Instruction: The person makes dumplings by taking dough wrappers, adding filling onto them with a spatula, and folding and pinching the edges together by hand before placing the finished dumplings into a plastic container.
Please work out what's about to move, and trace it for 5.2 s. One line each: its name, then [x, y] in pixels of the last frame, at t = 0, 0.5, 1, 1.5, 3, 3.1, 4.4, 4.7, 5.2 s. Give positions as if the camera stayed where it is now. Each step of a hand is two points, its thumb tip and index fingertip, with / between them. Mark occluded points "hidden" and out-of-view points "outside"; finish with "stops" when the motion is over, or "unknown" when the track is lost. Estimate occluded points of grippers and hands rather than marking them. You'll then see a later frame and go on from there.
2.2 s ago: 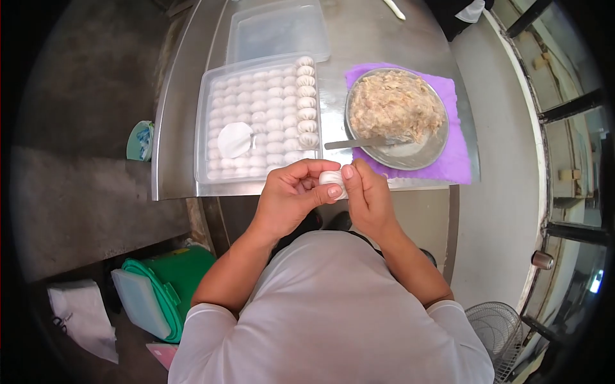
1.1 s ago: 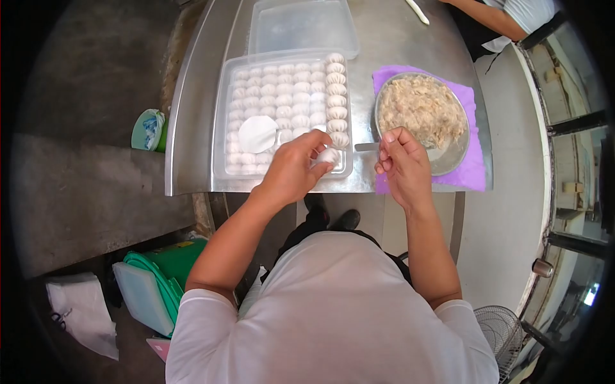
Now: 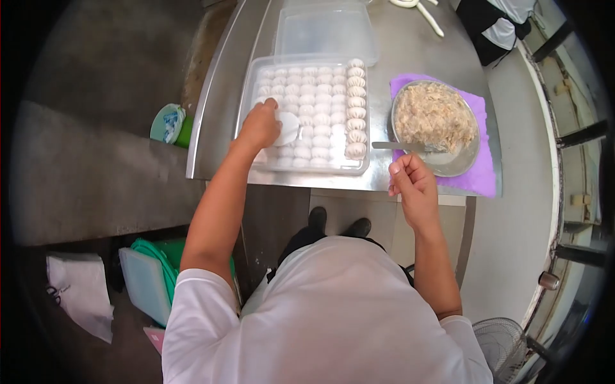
round dough wrapper / dumpling: [283, 129] [299, 130] [402, 204] [438, 214] [450, 194] [450, 193] [459, 192] stops
flat metal spatula: [406, 147] [406, 147] [411, 148] [404, 138] [413, 151] [412, 155] [426, 156] [426, 155] [424, 142]
left hand: [276, 122]/[273, 108] [305, 143]/[309, 127] [393, 170]/[404, 154] [391, 149]/[410, 136] [406, 157]/[421, 150] [404, 164]/[417, 157] [422, 156]/[433, 149] [425, 154]/[435, 149] [423, 148]/[434, 142]
right hand: [395, 163]/[394, 171] [345, 143]/[326, 147] [423, 200]/[409, 185] [463, 207]/[446, 197] [471, 187]/[458, 180] [472, 185]/[459, 177] [478, 189]/[467, 180] stops

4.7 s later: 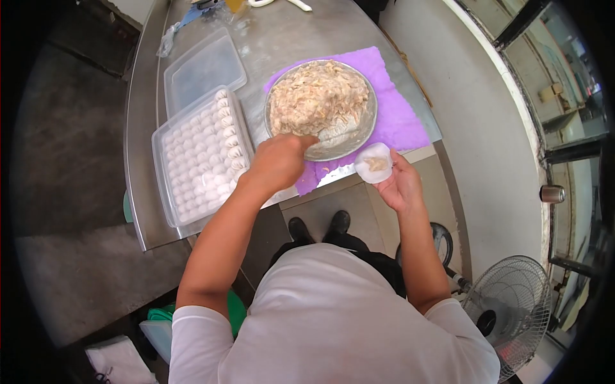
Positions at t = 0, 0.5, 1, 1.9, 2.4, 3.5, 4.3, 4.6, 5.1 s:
round dough wrapper / dumpling: [374, 163] [372, 166] [373, 167] [375, 159] [372, 153] [376, 153] [362, 159] [352, 163] [326, 171]
flat metal spatula: [325, 140] [318, 129] [315, 127] [318, 143] [333, 151] [322, 160] [327, 167] [324, 174] [281, 159]
left hand: [298, 149]/[313, 136] [295, 144]/[310, 129] [299, 142]/[310, 132] [283, 160]/[295, 150] [304, 170]/[317, 158] [293, 192]/[308, 172] [286, 188]/[308, 172] [284, 192]/[306, 176] [306, 166]/[306, 153]
right hand: [393, 150]/[377, 146] [393, 152]/[376, 149] [393, 153]/[377, 151] [395, 146]/[379, 142] [392, 139]/[374, 134] [404, 141]/[378, 135] [388, 140]/[361, 139] [375, 141]/[351, 142] [345, 156]/[328, 151]

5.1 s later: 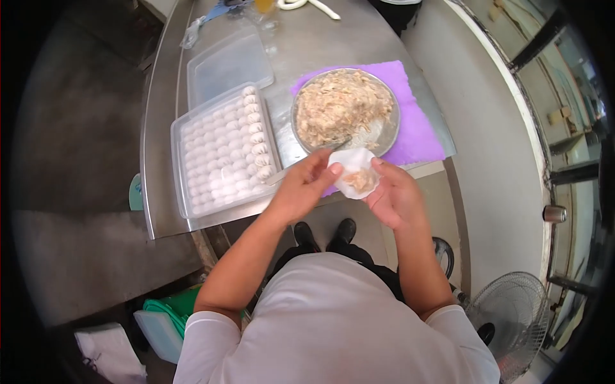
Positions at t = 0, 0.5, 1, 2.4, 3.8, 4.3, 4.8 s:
round dough wrapper / dumpling: [354, 174] [293, 199] [178, 274] [163, 303] [168, 295] [164, 301] [169, 304]
left hand: [335, 168]/[334, 156] [270, 200]/[281, 189] [193, 298]/[179, 262] [178, 318]/[162, 296] [176, 303]/[165, 287] [168, 307]/[160, 296] [165, 304]/[159, 293]
right hand: [374, 161]/[357, 155] [300, 220]/[290, 179] [196, 289]/[184, 252] [172, 307]/[163, 301] [175, 300]/[166, 297] [169, 304]/[163, 299] [175, 302]/[170, 299]

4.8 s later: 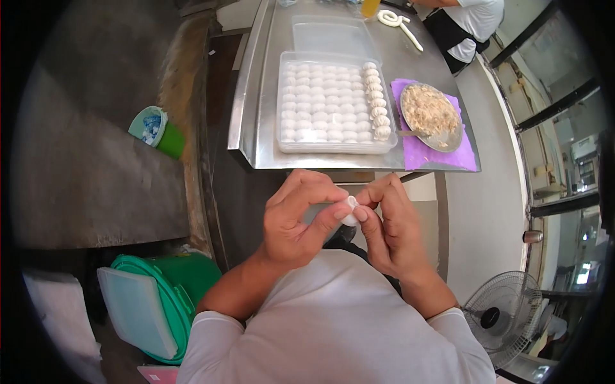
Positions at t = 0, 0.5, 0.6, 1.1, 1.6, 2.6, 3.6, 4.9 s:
round dough wrapper / dumpling: [350, 211] [392, 195] [406, 189] [459, 163] [470, 165] [462, 155] [402, 136] [387, 138]
left hand: [347, 210]/[343, 191] [391, 189]/[391, 182] [407, 183]/[406, 176] [465, 157]/[464, 152] [494, 108]/[494, 104] [462, 135]/[466, 145] [412, 136]/[409, 122] [387, 144]/[395, 132]
right hand: [358, 209]/[360, 201] [402, 192]/[403, 183] [416, 187]/[416, 178] [466, 162]/[467, 157] [480, 163]/[478, 160] [477, 156]/[480, 145] [417, 126]/[419, 143] [403, 135]/[404, 131]

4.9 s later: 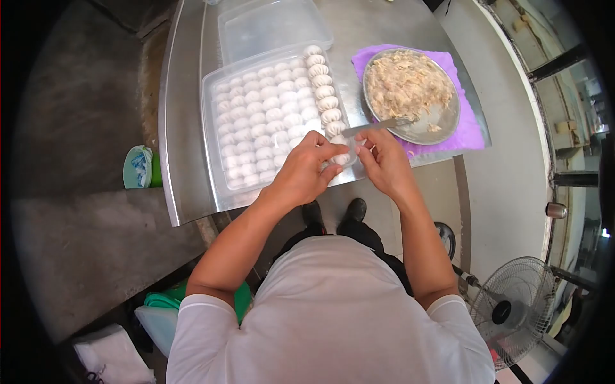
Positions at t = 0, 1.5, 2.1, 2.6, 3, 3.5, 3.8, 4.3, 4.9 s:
stack of white dough wrappers: hidden hidden hidden hidden hidden [261, 52] [263, 36] [273, 39] [259, 35]
left hand: [337, 170]/[346, 150] [339, 147]/[335, 115] [285, 252]/[263, 120] [348, 285]/[329, 195] [376, 262]/[352, 276] [243, 94]/[244, 88] [240, 33]/[237, 31] [276, 34]/[271, 25] [268, 26]/[267, 18]
right hand: [361, 149]/[362, 143] [355, 146]/[353, 141] [281, 191]/[265, 142] [338, 183]/[313, 174] [390, 226]/[378, 225] [385, 222]/[377, 218] [377, 186]/[372, 181] [373, 162]/[371, 158] [391, 165]/[387, 156]

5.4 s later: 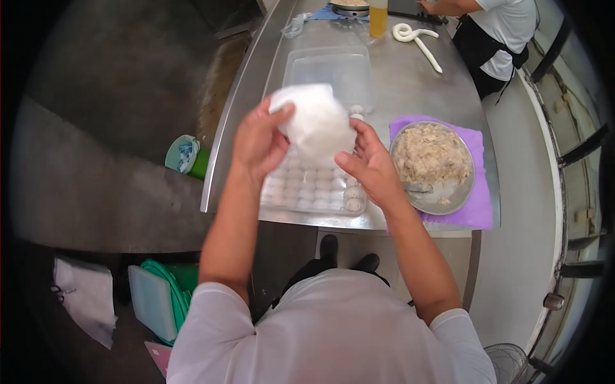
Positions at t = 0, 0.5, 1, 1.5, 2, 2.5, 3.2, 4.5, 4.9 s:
stack of white dough wrappers: [313, 123] [270, 180] [261, 176] [262, 174] [266, 174] [267, 178] [272, 186] [290, 169] [283, 162]
left hand: [292, 106]/[296, 93] [258, 175]/[272, 156] [257, 172]/[267, 155] [261, 170]/[270, 155] [263, 168]/[273, 152] [260, 169]/[280, 158] [267, 176]/[287, 165] [287, 170]/[273, 151] [293, 172]/[297, 170]
right hand: [338, 154]/[343, 127] [289, 165]/[293, 156] [284, 179]/[292, 177] [289, 177]/[293, 174] [293, 170]/[296, 169] [290, 175]/[292, 170] [294, 179]/[293, 179] [315, 168]/[318, 172] [310, 165]/[310, 165]

